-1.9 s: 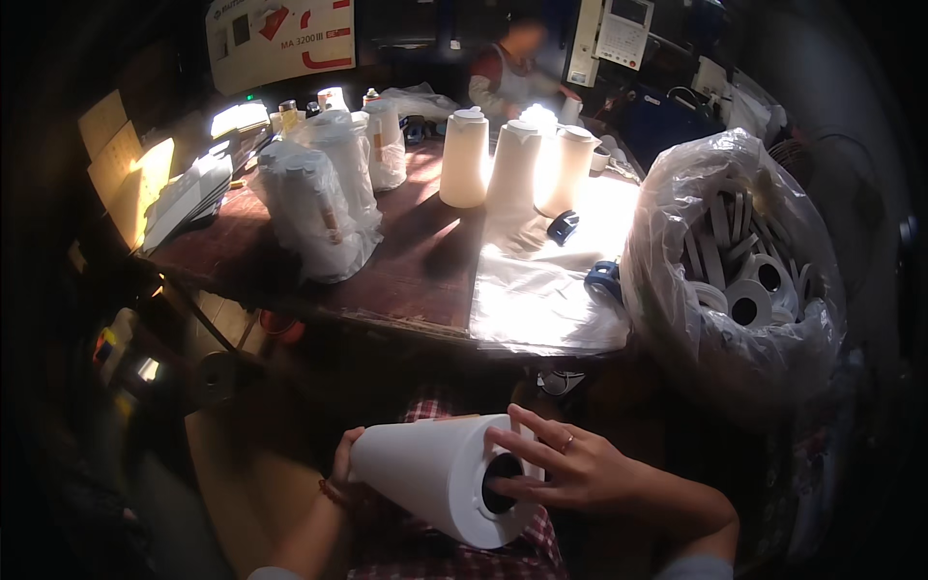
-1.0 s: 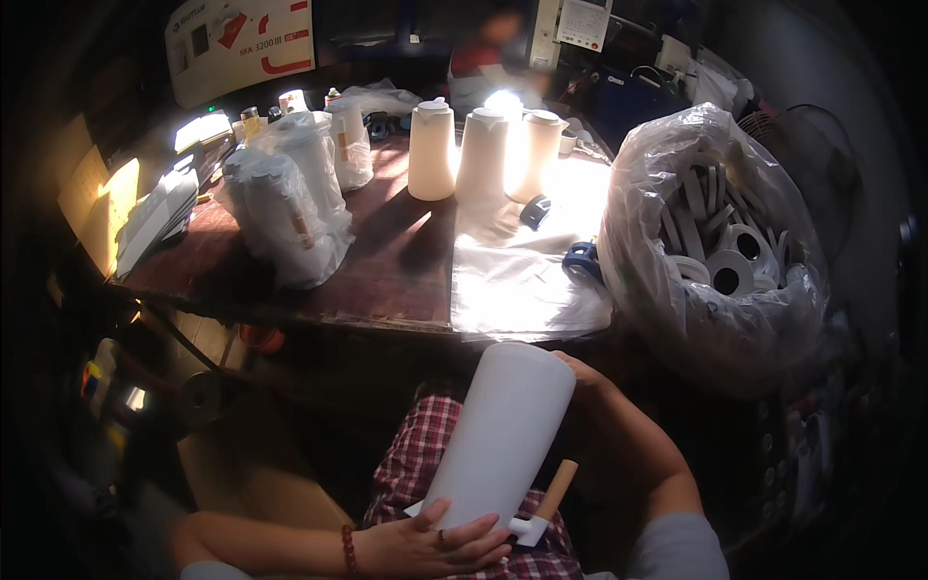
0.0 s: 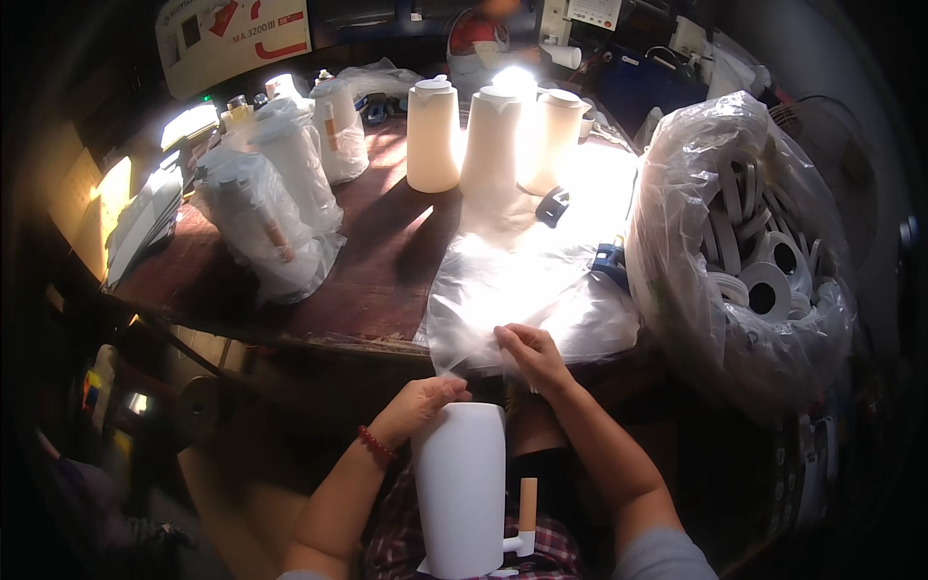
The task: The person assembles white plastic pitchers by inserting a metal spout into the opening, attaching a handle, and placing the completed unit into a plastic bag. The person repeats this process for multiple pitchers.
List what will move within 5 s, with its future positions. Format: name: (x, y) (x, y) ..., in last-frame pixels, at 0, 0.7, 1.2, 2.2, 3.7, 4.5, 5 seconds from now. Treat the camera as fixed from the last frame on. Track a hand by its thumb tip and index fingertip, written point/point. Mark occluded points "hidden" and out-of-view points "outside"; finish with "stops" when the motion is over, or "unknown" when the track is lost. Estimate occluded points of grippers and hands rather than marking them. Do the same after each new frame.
white pitcher with wooden handle: (463, 490) (463, 490) (422, 474) (317, 220) (299, 219) stops
white pitcher with wooden handle: (432, 136) (432, 136) (432, 136) (432, 136) (474, 432) (474, 452) (468, 477)
clear plastic bag: (508, 312) (452, 447) (422, 461) (322, 227) (302, 226) stops
shiny silver flask liner: hidden hidden hidden hidden (805, 497) (772, 496) (790, 491)
left hand: (454, 380)/(466, 394) (396, 508)/(395, 504) (418, 564)/(415, 556) (304, 272)/(274, 242) (411, 396)/(417, 371) (437, 372)/(396, 386) (440, 388)/(434, 417)
right hand: (498, 334)/(493, 345) (537, 448)/(531, 455) (489, 523)/(478, 502) (335, 215)/(337, 219) (615, 511)/(599, 503) (764, 502)/(765, 504) (796, 492)/(797, 494)

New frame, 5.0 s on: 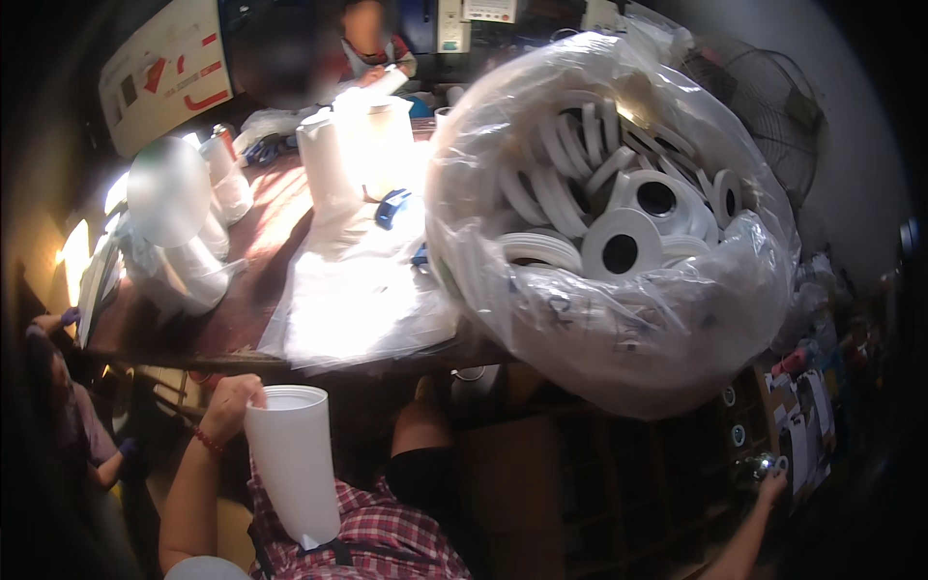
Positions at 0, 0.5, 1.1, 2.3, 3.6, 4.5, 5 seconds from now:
white pitcher with wooden handle: (296, 464) (314, 467) (299, 478) (329, 472) (306, 505) (314, 456) (317, 438)
shiny silver flask liner: (760, 468) (819, 260) (88, 379) (133, 388) (221, 502) (281, 461) (276, 427)
white base cap with black center: (621, 249) (621, 249) (621, 249) (621, 249) (621, 249) (621, 249) (639, 239)
left hand: (250, 380)/(257, 407) (233, 403)/(256, 404) (182, 368)/(221, 350) (218, 360)/(270, 363) (228, 460)/(262, 465) (238, 445)/(279, 440) (240, 441)/(282, 432)
right hand: (769, 468)/(772, 469) (829, 338)/(833, 318) (223, 399)/(197, 392) (243, 391)/(254, 351) (345, 552)/(299, 515) (465, 301)/(452, 266) (624, 276)/(615, 233)

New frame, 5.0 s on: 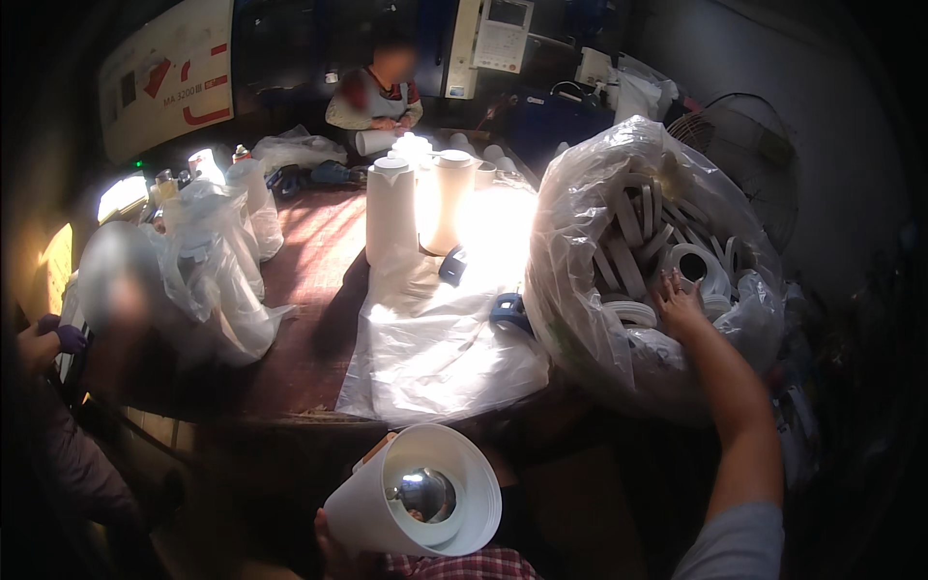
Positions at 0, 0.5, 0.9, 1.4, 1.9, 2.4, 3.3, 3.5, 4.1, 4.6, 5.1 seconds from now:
white pitcher with wooden handle: (409, 496) (402, 482) (403, 499) (402, 521) (393, 503) (390, 515) (362, 499) (359, 515) (435, 526) (452, 509) (390, 539)
shiny silver flask liner: (423, 496) (425, 474) hidden hidden hidden hidden hidden hidden hidden hidden hidden
white base cap with black center: (673, 294) (575, 340) (441, 497) (445, 521) (487, 486) hidden hidden (433, 522) hidden hidden hidden
left hand: (313, 510)/(358, 495) (303, 517)/(341, 502) (309, 527)/(343, 508) (313, 535)/(346, 523) (253, 517)/(294, 489) outside/(250, 510) (251, 546)/(252, 486) (251, 517)/(283, 503) outside/(330, 556) outside (370, 471)/(370, 458)
right hand: (661, 325)/(652, 290) (559, 392)/(563, 301) (450, 548)/(425, 457) (458, 565)/(422, 493) (511, 529)/(462, 458) (498, 450)/(448, 451) (493, 487)/(460, 471) (470, 539)/(439, 537) (495, 482)/(486, 495) (471, 427)/(466, 441) (391, 438)/(402, 445)

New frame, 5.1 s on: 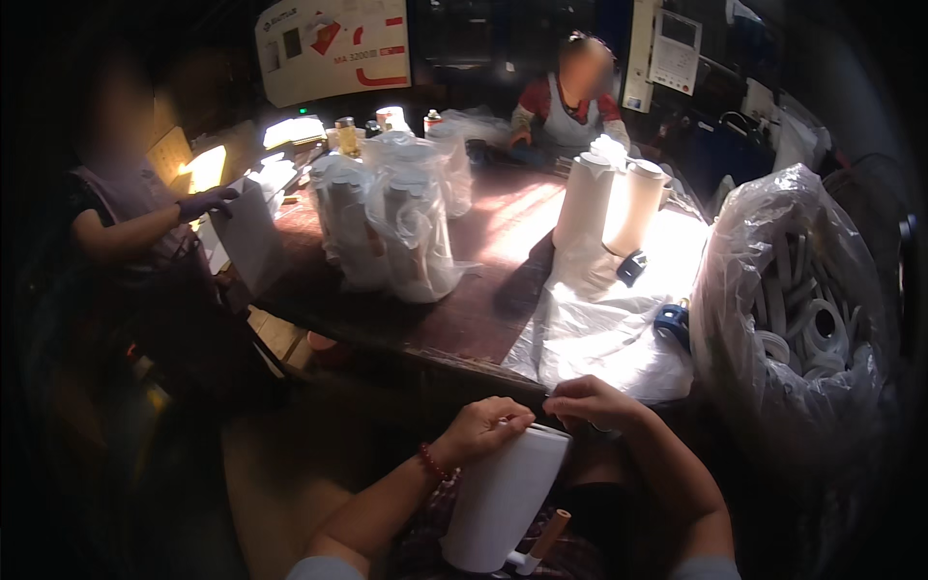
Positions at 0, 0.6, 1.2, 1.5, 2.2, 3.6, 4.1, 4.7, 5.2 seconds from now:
white pitcher with wooden handle: (503, 496) (512, 496) (516, 493) (516, 493) (506, 480) (486, 285) hidden hidden hidden
white pitcher with wooden handle: (583, 212) (583, 212) (583, 212) (583, 212) (583, 212) (594, 202) (584, 231) (532, 301) (553, 331)
clear plastic bag: (602, 345) (602, 345) (573, 340) (533, 416) (509, 465) (491, 280) hidden hidden hidden
left hand: (529, 422)/(528, 413) (538, 396)/(532, 425) (533, 393)/(528, 401) (489, 413)/(487, 408) (448, 577)/(449, 573) (609, 194)/(599, 156) (588, 189)/(585, 151) (479, 253)/(481, 233) (549, 339)/(547, 334)
right hand: (551, 400)/(555, 411) (568, 357)/(570, 360) (560, 371)/(555, 386) (595, 430)/(590, 445) (558, 523)/(556, 506) (483, 291)/(491, 266) (662, 497)/(654, 489) (798, 512)/(800, 513) (793, 500)/(798, 501)

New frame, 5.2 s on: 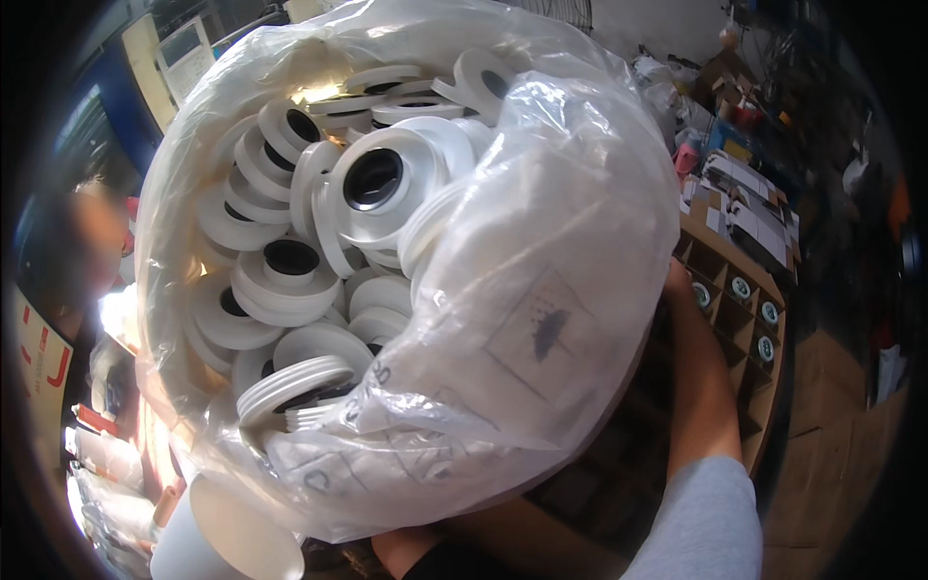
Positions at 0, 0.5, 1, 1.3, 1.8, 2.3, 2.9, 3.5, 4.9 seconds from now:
white pitcher with wooden handle: (225, 536) (238, 547) outside outside outside outside outside outside outside
shiny silver flask liner: (669, 280) (688, 290) (717, 305) outside outside outside outside outside outside
left hand: outside/(211, 569) outside/(231, 572) outside outside outside outside outside outside outside
right hand: (646, 274)/(654, 265) (650, 265)/(657, 261) (738, 310)/(743, 291) (584, 569)/(577, 559) outside outside outside outside (263, 432)/(232, 385)

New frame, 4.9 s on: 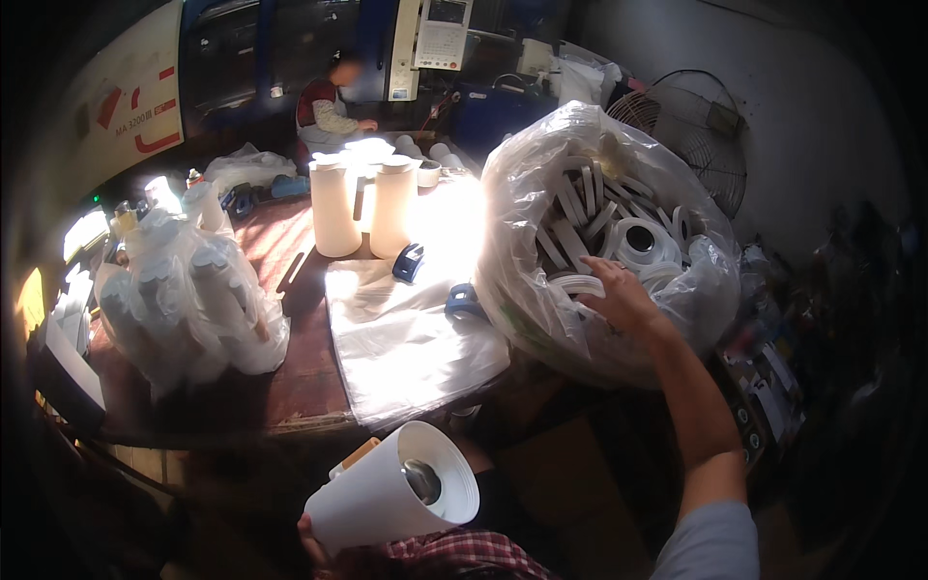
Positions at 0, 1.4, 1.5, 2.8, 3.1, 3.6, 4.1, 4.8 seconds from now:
white pitcher with wooden handle: (392, 490) (364, 509) (364, 509) (375, 537) (354, 514) (357, 507) (355, 534) (350, 506)
white base cap with black center: (577, 287) (420, 470) (422, 469) (415, 517) (421, 512) (434, 502) (447, 492) (450, 462)
left hand: (295, 517)/(331, 493) (286, 553)/(303, 521) (289, 557)/(301, 522) (293, 557)/(318, 538) outside/(247, 515) (309, 576)/(249, 515) (259, 539)/(277, 515) (254, 552)/(266, 519)
right hand: (568, 297)/(567, 268) (403, 476)/(391, 428) (406, 472)/(394, 431) (440, 574)/(378, 509) (434, 424)/(397, 431) (440, 415)/(400, 416) (462, 538)/(401, 462) (465, 503)/(419, 441)

